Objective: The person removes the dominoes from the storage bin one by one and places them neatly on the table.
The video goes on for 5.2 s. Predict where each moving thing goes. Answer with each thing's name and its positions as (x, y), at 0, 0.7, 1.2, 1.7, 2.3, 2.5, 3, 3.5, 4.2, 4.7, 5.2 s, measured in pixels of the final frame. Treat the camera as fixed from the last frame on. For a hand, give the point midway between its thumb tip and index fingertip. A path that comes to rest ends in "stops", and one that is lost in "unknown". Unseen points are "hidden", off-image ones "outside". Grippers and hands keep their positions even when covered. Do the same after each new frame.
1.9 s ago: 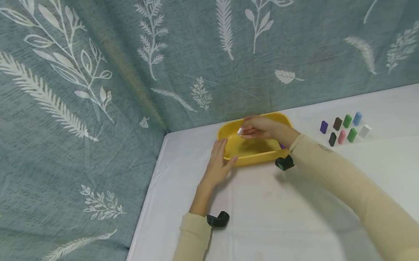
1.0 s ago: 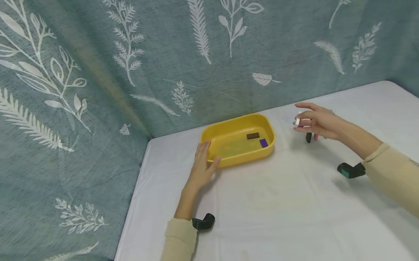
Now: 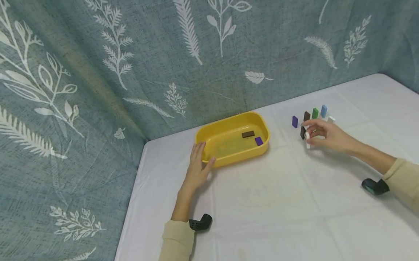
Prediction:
brown domino: (248, 134) (248, 134) (248, 134) (248, 134) (248, 134) (248, 134) (248, 134) (248, 134) (229, 141) (206, 154) (207, 155)
right hand: (292, 134) (294, 138) (295, 138) (305, 133) (305, 130) (292, 127) (247, 111) (229, 115) (216, 134) (196, 150) (192, 153)

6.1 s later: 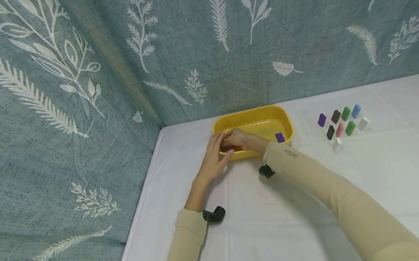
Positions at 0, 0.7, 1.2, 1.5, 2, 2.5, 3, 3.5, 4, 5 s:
brown domino: (225, 148) (263, 112) (330, 103) (364, 115) (360, 139) (358, 144) stops
right hand: (212, 143) (253, 107) (316, 96) (347, 108) (349, 132) (345, 136) (345, 138) (349, 133) (350, 133) (347, 134)

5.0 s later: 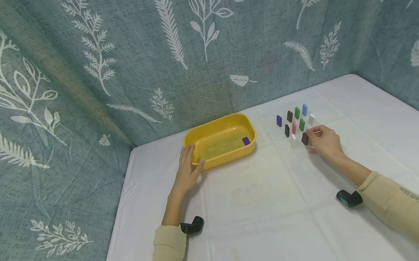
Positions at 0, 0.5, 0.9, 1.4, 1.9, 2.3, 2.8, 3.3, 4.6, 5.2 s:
purple domino: (246, 141) (246, 141) (246, 141) (246, 141) (246, 141) (246, 141) (239, 146) (230, 150) hidden hidden
right hand: (297, 131) (310, 128) (305, 119) (234, 114) (219, 130) (222, 137) (218, 140) (216, 147) (185, 160) (184, 158)

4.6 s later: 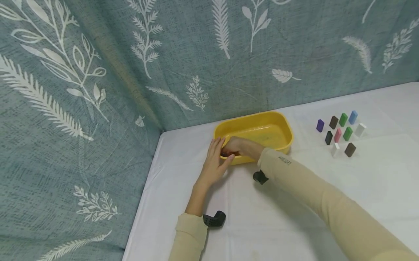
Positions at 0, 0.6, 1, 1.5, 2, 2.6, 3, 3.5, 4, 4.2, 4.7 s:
purple domino: hidden hidden (239, 136) (255, 128) (274, 120) (343, 103) (371, 116) (374, 133) (370, 140) (368, 143) (363, 144)
right hand: (214, 153) (213, 150) (228, 132) (245, 124) (263, 114) (328, 100) (354, 111) (360, 129) (355, 136) (353, 137) (348, 139)

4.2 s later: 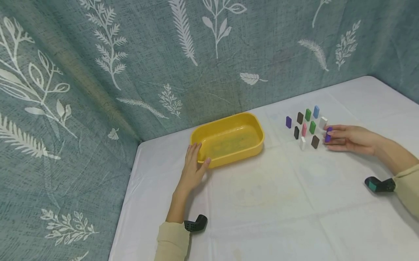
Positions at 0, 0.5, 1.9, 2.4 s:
purple domino: (329, 136) (325, 137) (325, 143) (326, 143)
right hand: (315, 131) (311, 133) (312, 141) (315, 140)

